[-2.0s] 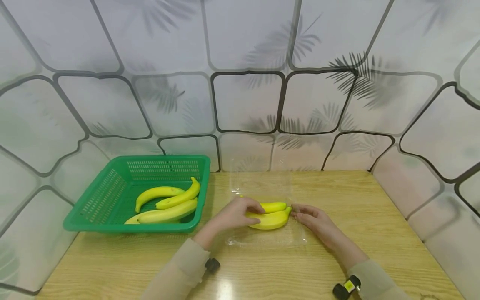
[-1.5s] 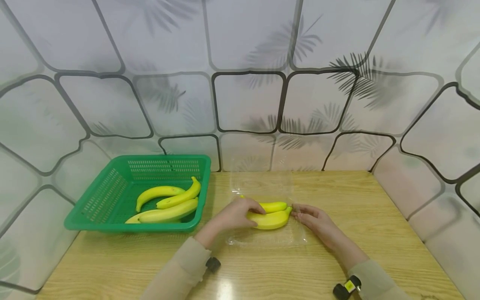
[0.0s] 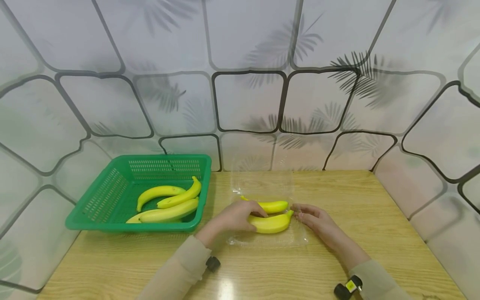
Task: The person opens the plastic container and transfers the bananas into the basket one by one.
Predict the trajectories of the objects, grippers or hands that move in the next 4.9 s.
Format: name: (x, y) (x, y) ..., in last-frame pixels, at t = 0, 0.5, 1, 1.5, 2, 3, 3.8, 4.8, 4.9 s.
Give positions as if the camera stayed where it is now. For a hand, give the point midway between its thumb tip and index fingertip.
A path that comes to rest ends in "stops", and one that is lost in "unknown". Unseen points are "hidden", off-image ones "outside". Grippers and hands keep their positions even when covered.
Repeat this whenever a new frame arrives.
large yellow banana: (269, 225) (269, 225) (269, 225) (269, 223) (268, 220) (264, 213) (244, 205) (220, 199) (217, 199)
left hand: (261, 223) (261, 225) (261, 224) (262, 223) (261, 219) (258, 214) (240, 205) (217, 200) (215, 200)

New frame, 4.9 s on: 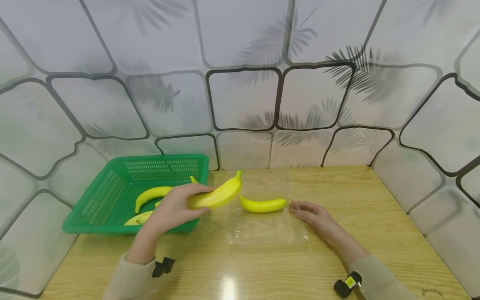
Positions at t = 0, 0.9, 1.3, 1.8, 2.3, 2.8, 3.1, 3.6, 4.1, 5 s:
large yellow banana: (214, 198) (188, 199) (178, 197) (168, 195) (161, 198) (160, 200) (161, 203) (156, 204) stops
left hand: (212, 200) (187, 200) (177, 197) (168, 196) (162, 198) (160, 200) (160, 201) (159, 196) (163, 193) (177, 192)

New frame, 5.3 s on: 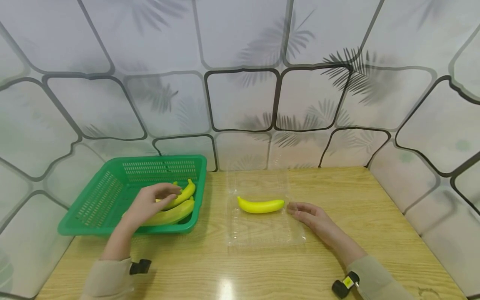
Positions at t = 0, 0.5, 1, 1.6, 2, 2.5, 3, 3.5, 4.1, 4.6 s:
left hand: (179, 192) (189, 191) (199, 192) (209, 193) (220, 193) (230, 194) (239, 196) (249, 198) (254, 198) (258, 200)

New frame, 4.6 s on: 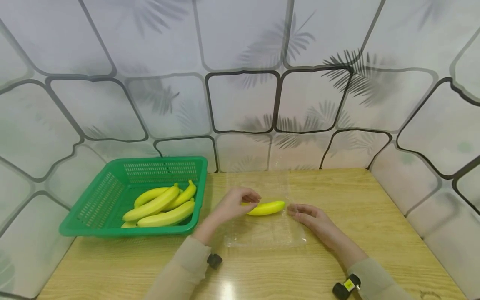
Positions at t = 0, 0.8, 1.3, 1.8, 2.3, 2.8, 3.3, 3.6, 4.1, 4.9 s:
left hand: (259, 202) (263, 210) (263, 217) (262, 218) (262, 218) (263, 215) (264, 212) (264, 211) stops

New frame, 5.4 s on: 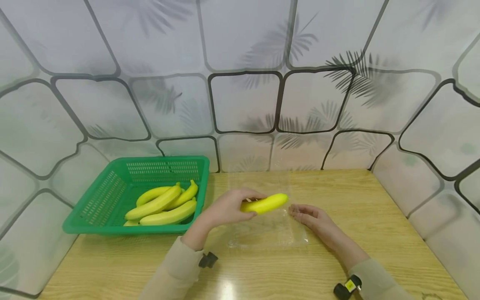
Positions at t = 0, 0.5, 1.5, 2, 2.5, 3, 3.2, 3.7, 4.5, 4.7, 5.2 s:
small bright yellow banana: (259, 206) (254, 202) (230, 196) (219, 195) (207, 195) (195, 193) (189, 193) (179, 191) (167, 190) (166, 191) (160, 193)
left hand: (261, 205) (256, 202) (233, 195) (222, 193) (211, 193) (199, 191) (193, 190) (183, 189) (170, 187) (169, 188) (164, 190)

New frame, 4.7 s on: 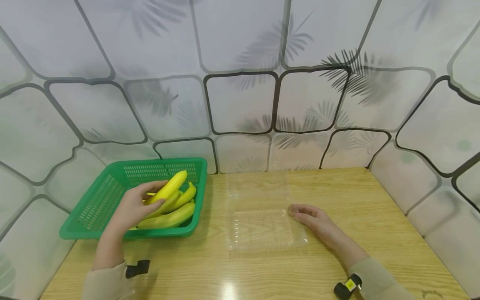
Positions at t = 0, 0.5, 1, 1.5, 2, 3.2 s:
small bright yellow banana: (163, 193) (157, 196) (154, 198) (152, 200) (150, 200) (145, 201)
left hand: (167, 190) (161, 192) (157, 195) (156, 197) (156, 197) (148, 196)

